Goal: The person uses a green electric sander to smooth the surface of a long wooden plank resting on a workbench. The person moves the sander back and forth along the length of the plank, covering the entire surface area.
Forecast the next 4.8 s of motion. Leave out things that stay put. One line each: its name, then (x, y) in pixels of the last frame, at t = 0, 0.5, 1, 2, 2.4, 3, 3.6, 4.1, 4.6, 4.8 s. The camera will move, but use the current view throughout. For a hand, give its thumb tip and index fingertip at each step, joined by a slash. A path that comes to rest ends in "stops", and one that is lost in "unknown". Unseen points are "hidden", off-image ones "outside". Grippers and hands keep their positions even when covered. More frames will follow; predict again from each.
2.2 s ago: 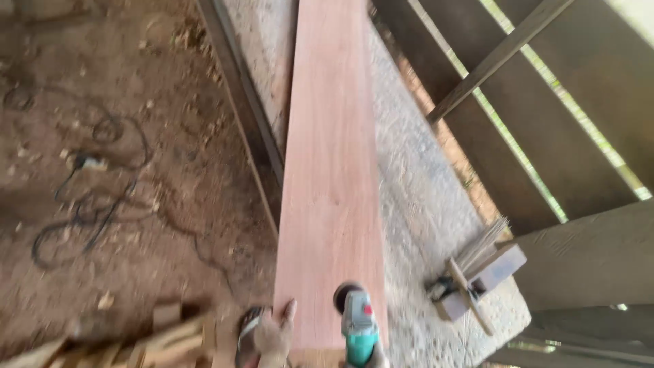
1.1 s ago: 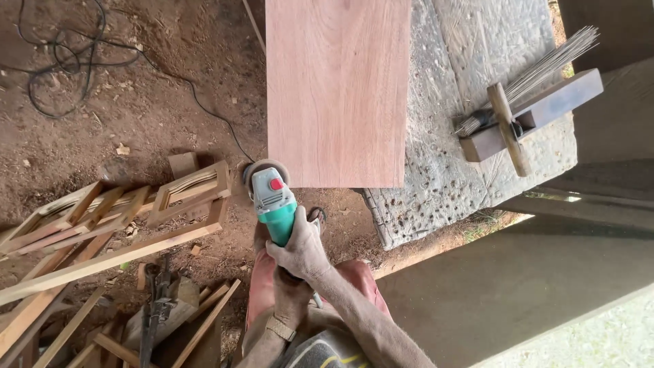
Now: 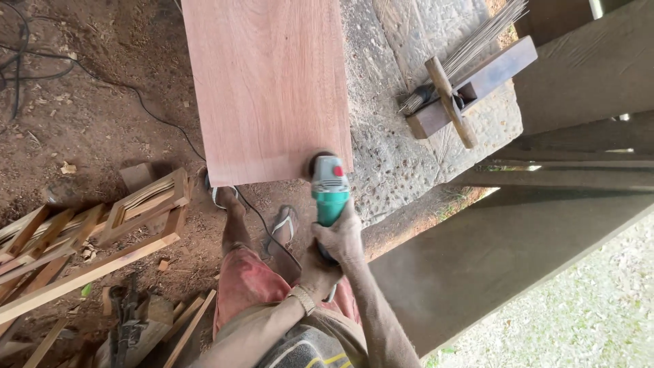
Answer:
green electric sander: (330, 196) (319, 199) (161, 181) (331, 149) (275, 141) (172, 128) (280, 109) (307, 108) (204, 85) (180, 90)
left hand: (352, 257)/(339, 237) (340, 255)/(324, 238) (229, 221)/(219, 212) (343, 209)/(326, 198) (301, 205)/(292, 193) (222, 186)/(209, 173) (292, 163)/(295, 158) (322, 166)/(311, 161) (238, 150)/(230, 145) (223, 155)/(215, 147)
right hand: (315, 226)/(337, 199) (303, 227)/(324, 203) (162, 210)/(179, 183) (311, 173)/(335, 155) (255, 169)/(278, 155) (154, 158)/(182, 136) (257, 136)/(286, 119) (285, 128)/(311, 116) (183, 115)/(207, 98) (152, 111)/(182, 96)

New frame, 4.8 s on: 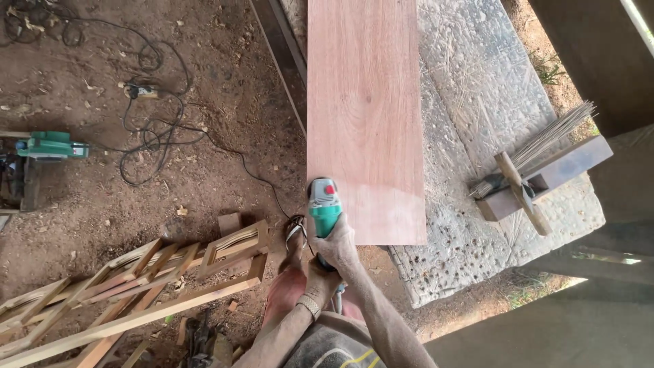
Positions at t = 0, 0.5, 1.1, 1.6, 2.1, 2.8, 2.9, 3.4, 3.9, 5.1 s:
green electric sander: (326, 211) (351, 209) (437, 225) (408, 210) (323, 184) (412, 195) (426, 200) (413, 195) (314, 168) (436, 197)
left hand: (350, 266)/(339, 255) (371, 262)/(360, 253) (448, 285)/(429, 274) (414, 271)/(401, 261) (344, 238)/(333, 226) (422, 253)/(402, 241) (435, 257)/(415, 242) (420, 255)/(402, 242) (337, 220)/(327, 208) (440, 256)/(419, 240)
right hand: (312, 233)/(333, 220) (343, 235)/(360, 221) (419, 247)/(439, 235) (389, 231)/(410, 219) (311, 206)/(330, 189) (396, 215)/(416, 199) (407, 218)/(428, 207) (394, 214)/(414, 200) (305, 190)/(322, 175) (416, 215)/(436, 208)

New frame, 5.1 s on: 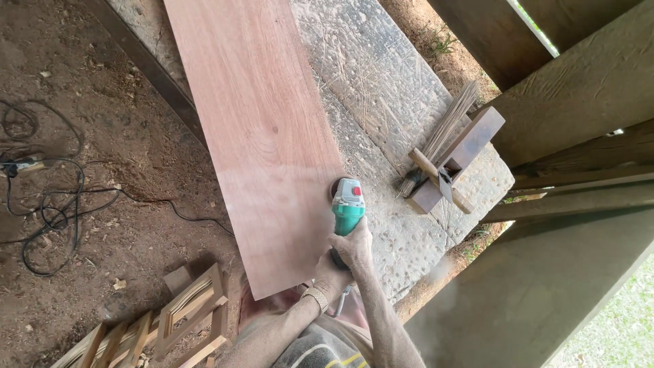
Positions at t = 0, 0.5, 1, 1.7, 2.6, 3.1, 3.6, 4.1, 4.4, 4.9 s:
green electric sander: (348, 211) (291, 200) (220, 193) (285, 184) (275, 190) (223, 180) (293, 197) (331, 211) (305, 207) (238, 211)
left hand: (364, 271)/(344, 255) (311, 258)/(295, 248) (223, 239)/(237, 227) (302, 231)/(300, 221) (286, 250)/(276, 240) (233, 239)/(225, 221) (298, 252)/(292, 239) (320, 266)/(310, 255) (299, 267)/(291, 252) (244, 275)/(234, 260)
right hand: (332, 236)/(352, 221) (277, 228)/(296, 208) (208, 224)/(226, 202) (270, 210)/(292, 195) (255, 214)/(279, 202) (202, 204)/(231, 190) (273, 216)/(298, 209) (306, 225)/(332, 218) (281, 224)/(310, 218) (220, 235)/(245, 227)

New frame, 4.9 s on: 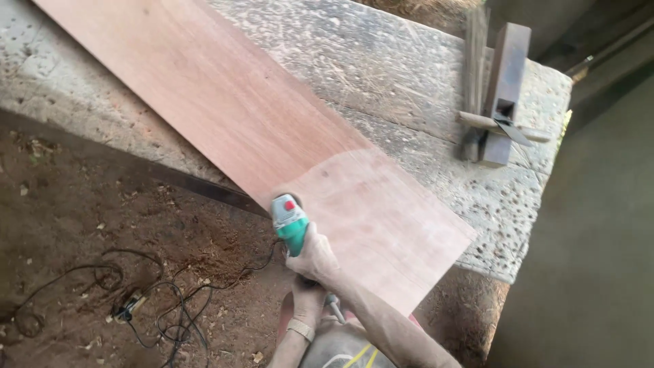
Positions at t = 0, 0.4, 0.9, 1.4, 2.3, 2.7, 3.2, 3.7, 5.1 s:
green electric sander: (292, 226) (345, 203) (333, 191) (245, 215) (358, 175) (325, 176) (256, 204) (277, 174) (231, 181)
left hand: (334, 275)/(318, 268) (366, 259)/(356, 251) (358, 248)/(343, 239) (290, 262)/(277, 254) (376, 234)/(366, 227) (353, 229)/(340, 221) (302, 250)/(288, 245) (314, 223)/(304, 214) (252, 221)/(260, 212)
right hand: (290, 256)/(306, 236) (335, 233)/(356, 215) (320, 221)/(343, 205) (240, 244)/(258, 223) (342, 204)/(366, 187) (313, 204)/(335, 187) (256, 236)/(272, 210) (275, 203)/(292, 184) (221, 210)/(241, 187)

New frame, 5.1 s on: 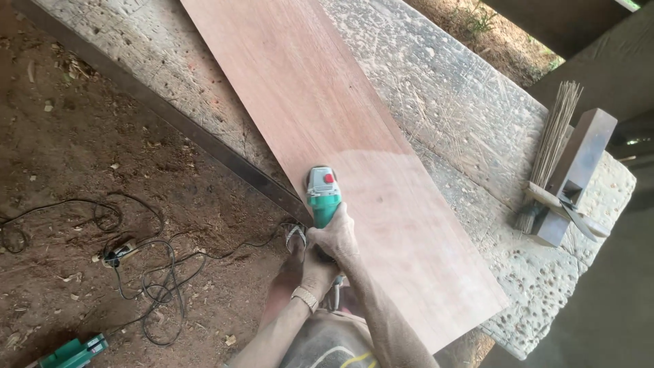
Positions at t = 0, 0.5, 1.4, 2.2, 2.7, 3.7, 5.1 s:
green electric sander: (325, 199) (310, 196) (430, 202) (338, 208) (365, 211) (281, 189) (319, 161)
left hand: (333, 245)/(336, 236) (329, 249)/(322, 239) (433, 262)/(418, 248) (354, 266)/(343, 254) (378, 272)/(367, 267) (307, 245)/(294, 235) (334, 220)/(326, 212)
right hand: (313, 228)/(335, 211) (298, 219)/(322, 201) (408, 222)/(432, 214) (329, 238)/(351, 220) (354, 241)/(375, 223) (275, 220)/(297, 201) (300, 188)/(328, 176)

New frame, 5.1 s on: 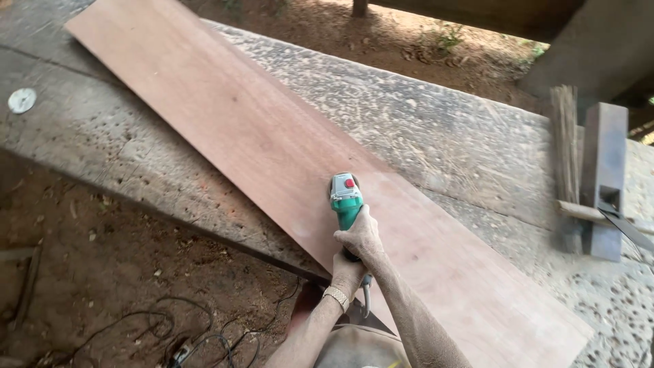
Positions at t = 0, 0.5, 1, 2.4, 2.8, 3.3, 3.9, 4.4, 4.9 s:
green electric sander: (346, 203) (290, 227) (365, 184) (266, 191) (312, 171) (362, 158) (349, 164) (264, 190) (320, 179)
left hand: (378, 254)/(367, 248) (332, 270)/(325, 268) (393, 237)/(382, 232) (308, 229)/(300, 226) (346, 213)/(336, 208) (382, 207)/(374, 204) (365, 217)/(357, 214) (295, 230)/(293, 230) (351, 227)/(343, 223)
right hand: (338, 234)/(359, 214) (294, 258)/(307, 234) (355, 214)/(377, 196) (269, 216)/(284, 193) (309, 196)/(326, 178) (350, 181)/(372, 168) (333, 189)/(357, 177) (261, 219)/(280, 197) (313, 207)/(332, 188)

